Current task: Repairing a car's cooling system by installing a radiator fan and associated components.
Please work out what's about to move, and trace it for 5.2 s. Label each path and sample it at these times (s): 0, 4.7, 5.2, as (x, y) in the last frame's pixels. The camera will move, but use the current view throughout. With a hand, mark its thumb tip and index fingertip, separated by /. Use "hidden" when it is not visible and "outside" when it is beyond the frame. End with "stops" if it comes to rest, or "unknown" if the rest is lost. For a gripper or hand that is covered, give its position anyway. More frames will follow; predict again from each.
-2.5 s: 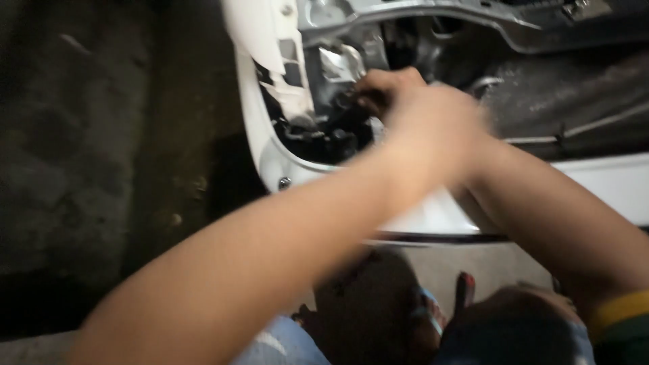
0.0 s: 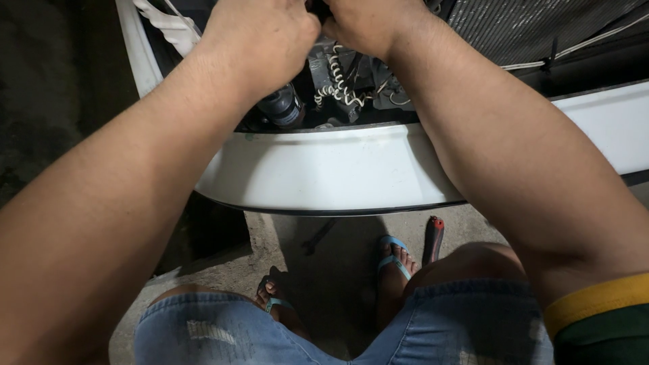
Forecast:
left hand: (295, 33)/(290, 36) (255, 44)/(257, 42) (209, 77)/(204, 71)

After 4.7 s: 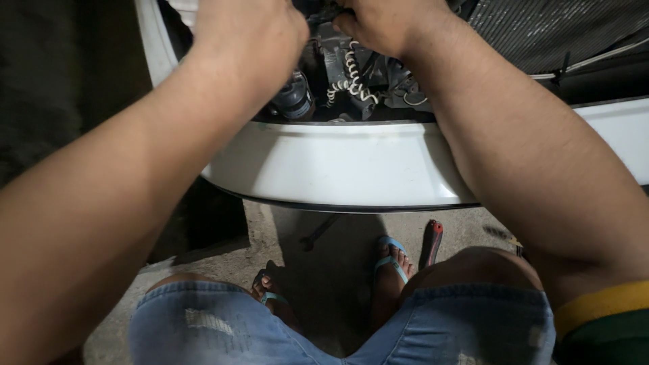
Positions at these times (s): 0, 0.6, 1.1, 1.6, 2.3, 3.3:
silver box-end wrench: hidden hidden (153, 130) (138, 96) (217, 42) hidden
left hand: (272, 32)/(274, 30) (226, 59)/(222, 51) (116, 114)/(119, 111) (146, 96)/(159, 85) (250, 58)/(238, 26) (305, 73)/(308, 78)

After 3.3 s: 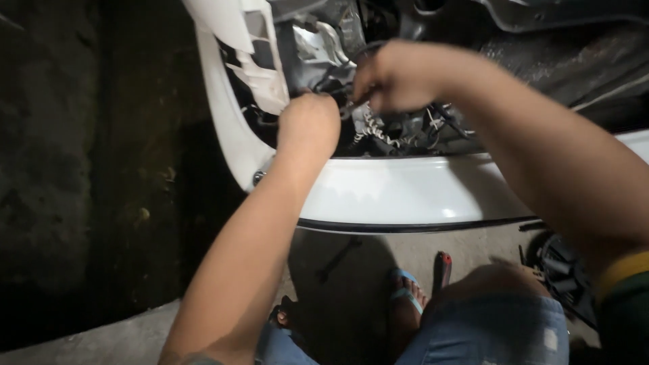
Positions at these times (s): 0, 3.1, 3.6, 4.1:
dark open-end wrench: (355, 102) hidden hidden (419, 166)
right hand: (377, 106)/(359, 101) (472, 120)/(452, 114) unknown

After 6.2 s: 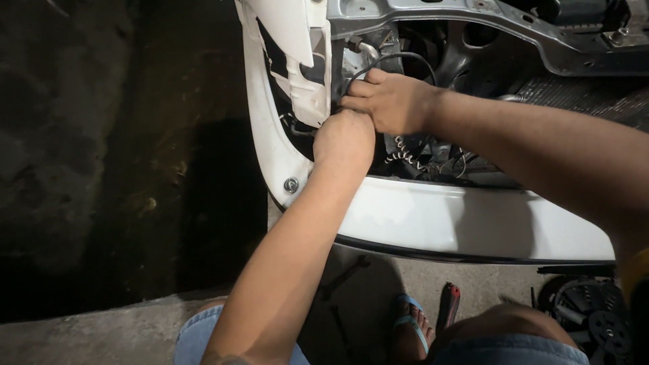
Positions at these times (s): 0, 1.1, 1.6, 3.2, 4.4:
dark open-end wrench: (340, 326) (340, 326) (340, 326) hidden (402, 108)
right hand: (379, 125)/(378, 119) (378, 127)/(373, 120) (376, 126)/(364, 117) (332, 323)/(333, 321) (419, 96)/(414, 89)

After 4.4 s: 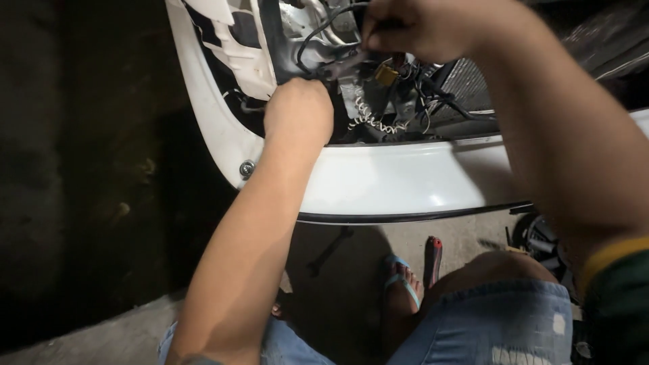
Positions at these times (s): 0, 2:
right hand: (373, 46)/(368, 39) (378, 56)/(379, 56)

